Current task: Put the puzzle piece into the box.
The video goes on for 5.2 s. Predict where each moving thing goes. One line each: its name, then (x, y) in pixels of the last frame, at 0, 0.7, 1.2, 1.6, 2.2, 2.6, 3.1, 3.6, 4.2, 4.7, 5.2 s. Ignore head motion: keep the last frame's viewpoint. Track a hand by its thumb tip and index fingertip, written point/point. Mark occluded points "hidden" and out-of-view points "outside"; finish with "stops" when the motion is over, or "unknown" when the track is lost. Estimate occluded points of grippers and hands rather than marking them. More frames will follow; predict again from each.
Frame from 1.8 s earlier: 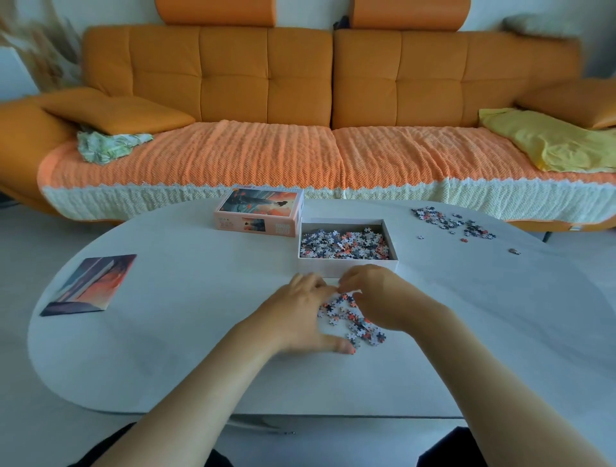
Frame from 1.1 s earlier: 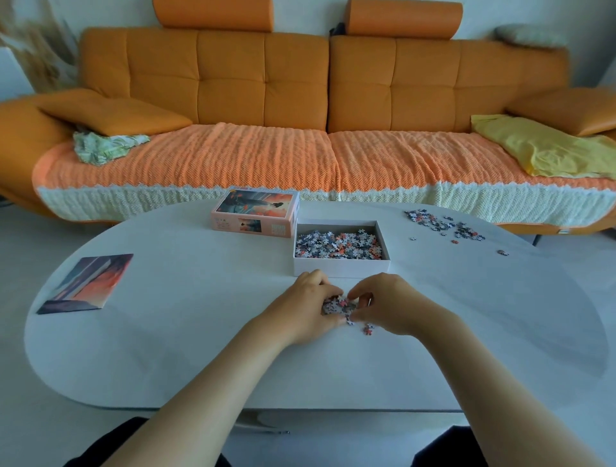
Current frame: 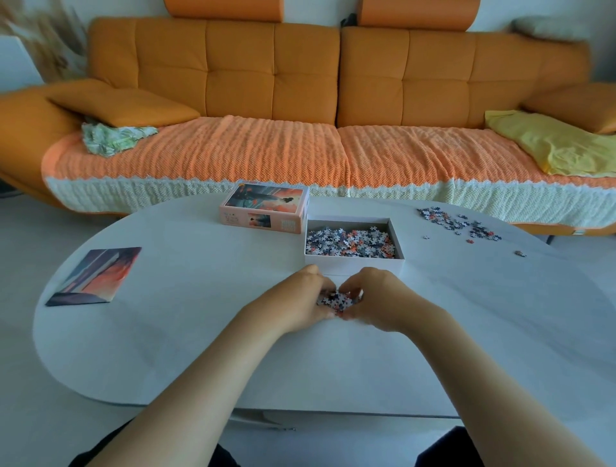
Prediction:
pile of jigsaw puzzle pieces: (338, 301) (343, 271) (339, 305) (339, 305) (337, 302) (337, 306) (339, 307) (340, 305) (341, 259) (339, 307) (348, 312)
left hand: (337, 312)/(337, 296) (341, 274)/(342, 269) (350, 244)/(350, 238) (354, 259)/(356, 248) (327, 310)/(331, 287) (320, 309)/(322, 294) (333, 318)/(325, 295) (338, 308)/(338, 298) (339, 266)/(339, 261) (338, 246)/(341, 241) (331, 306)/(340, 298)
right hand: (342, 314)/(339, 294) (353, 277)/(349, 274) (372, 243)/(369, 234) (368, 254)/(361, 252) (362, 308)/(353, 301) (355, 316)/(349, 295) (345, 319)/(342, 289) (347, 315)/(344, 308) (345, 266)/(346, 261) (360, 243)/(352, 237) (352, 303)/(344, 305)

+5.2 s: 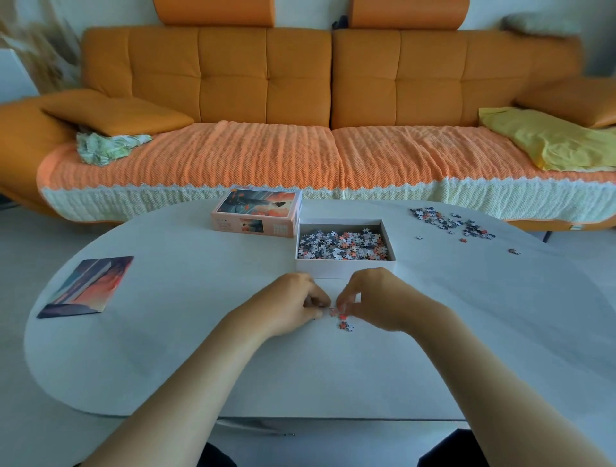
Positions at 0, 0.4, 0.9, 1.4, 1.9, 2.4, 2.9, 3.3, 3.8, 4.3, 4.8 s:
pile of jigsaw puzzle pieces: (340, 316) (330, 318) (332, 313) (332, 317) (330, 314) (326, 314) (325, 312) (325, 312) (325, 312) (326, 317) hidden
left hand: (323, 310)/(332, 302) (321, 316)/(330, 302) (330, 317)/(335, 306) (330, 320)/(331, 313) (327, 319)/(330, 313) (325, 286)/(321, 284) (328, 246)/(328, 247) (330, 287)/(334, 285) (325, 299)/(325, 299) (315, 320)/(321, 315) (308, 305)/(308, 297)
right hand: (343, 307)/(336, 309) (339, 328)/(336, 310) (334, 322)/(332, 305) (334, 321)/(337, 310) (331, 319)/(331, 314) (339, 310)/(337, 313) (363, 240)/(356, 242) (346, 285)/(337, 276) (354, 296)/(352, 298) (344, 300)/(340, 300) (326, 317)/(315, 313)

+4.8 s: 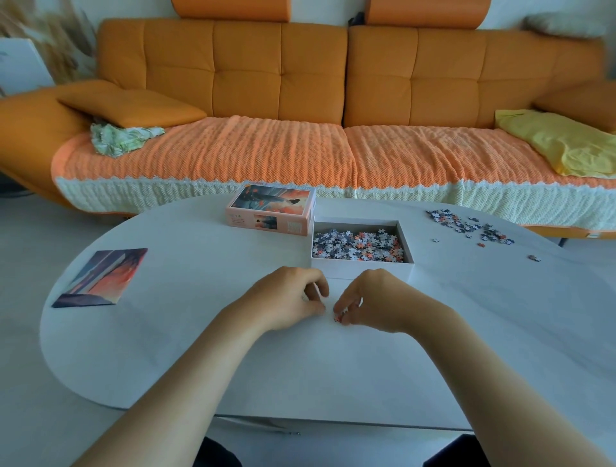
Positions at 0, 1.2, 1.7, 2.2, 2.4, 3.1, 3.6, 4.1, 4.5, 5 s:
pile of jigsaw puzzle pieces: (469, 226) (469, 226) (469, 226) (469, 226) (469, 226) (469, 226) (467, 228) (469, 253) (448, 303) (362, 323)
left hand: (324, 305)/(324, 297) (344, 267)/(347, 242) (351, 268)/(354, 240) (357, 277)/(357, 237) (360, 275)/(359, 234) (482, 248)/(450, 214) (466, 217)/(454, 199) (478, 251)/(465, 231) (456, 301)/(450, 270) (367, 326)/(364, 285)
right hand: (342, 317)/(331, 314) (344, 319)/(340, 316) (371, 248)/(365, 246) (357, 271)/(356, 243) (373, 258)/(368, 232) (503, 252)/(524, 234) (473, 232)/(480, 209) (479, 260)/(474, 234) (458, 311)/(452, 277) (376, 337)/(364, 290)

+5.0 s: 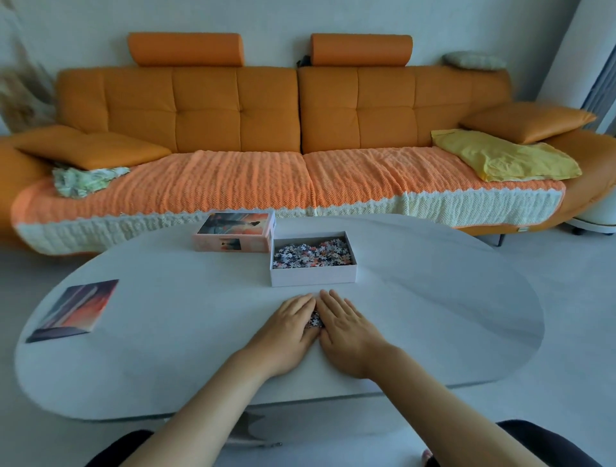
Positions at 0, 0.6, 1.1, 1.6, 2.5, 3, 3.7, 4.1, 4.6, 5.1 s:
pile of jigsaw puzzle pieces: (316, 319) (304, 312) (304, 311) (304, 312) (303, 309) (304, 308) (302, 303) (303, 257) (301, 306) (301, 306)
left hand: (320, 320)/(316, 287) (288, 315)/(287, 277) (292, 320)/(292, 286) (297, 308)/(298, 305) (293, 253)/(299, 251) (306, 326)/(301, 281) (302, 308)/(302, 299) (305, 263)/(303, 259) (298, 260)/(301, 252) (294, 263)/(298, 255)
right hand: (324, 326)/(317, 292) (328, 297)/(314, 280) (316, 314)/(316, 285) (312, 304)/(308, 300) (312, 262)/(315, 271) (314, 316)/(319, 282) (304, 310)/(303, 301) (306, 262)/(306, 259) (316, 250)/(308, 247) (308, 272)/(299, 259)

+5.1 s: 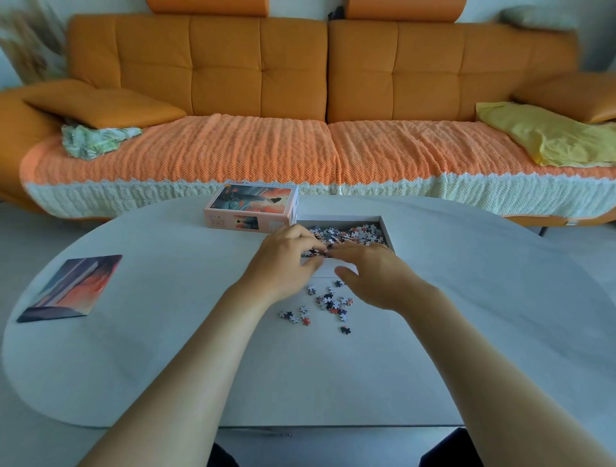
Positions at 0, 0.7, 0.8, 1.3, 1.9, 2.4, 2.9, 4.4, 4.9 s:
pile of jigsaw puzzle pieces: (325, 304) (321, 307) (325, 307) (324, 308) (328, 299) (326, 277) (327, 303) stops
left hand: (322, 253)/(326, 242) (295, 311)/(302, 291) (305, 303)/(310, 278) (311, 314)/(311, 286) (324, 304)/(325, 298) (323, 283)/(327, 278) (319, 240)/(327, 225) (318, 307)/(318, 302) (315, 304)/(315, 302)
right hand: (338, 265)/(326, 247) (346, 299)/(318, 290) (344, 294)/(323, 279) (337, 311)/(335, 284) (322, 314)/(321, 291) (329, 286)/(329, 282) (347, 235)/(336, 227) (341, 290)/(327, 298) (332, 275)/(322, 271)

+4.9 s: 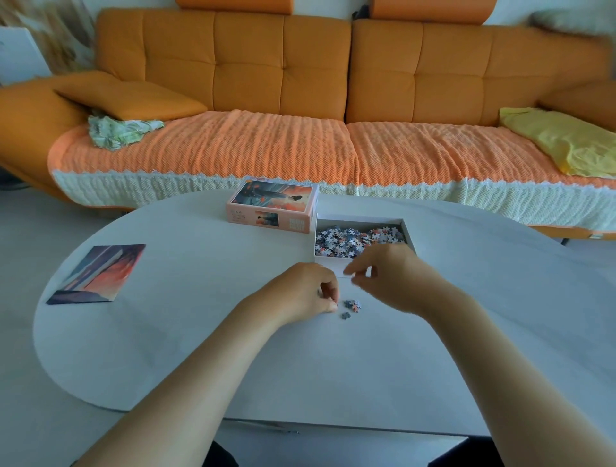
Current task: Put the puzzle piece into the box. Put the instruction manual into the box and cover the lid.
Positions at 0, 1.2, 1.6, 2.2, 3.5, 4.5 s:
illustrated instruction manual: (98, 273) (98, 273) (98, 273) (98, 273) (186, 277) (354, 242)
left hand: (335, 304)/(335, 302) (340, 241)/(341, 246) (360, 257)/(357, 234) (322, 259)/(320, 221) (181, 283)/(186, 282) (347, 252)/(349, 246)
right hand: (354, 276)/(344, 272) (359, 256)/(353, 256) (365, 253)/(371, 239) (344, 247)/(343, 235) (204, 295)/(206, 278) (365, 252)/(353, 249)

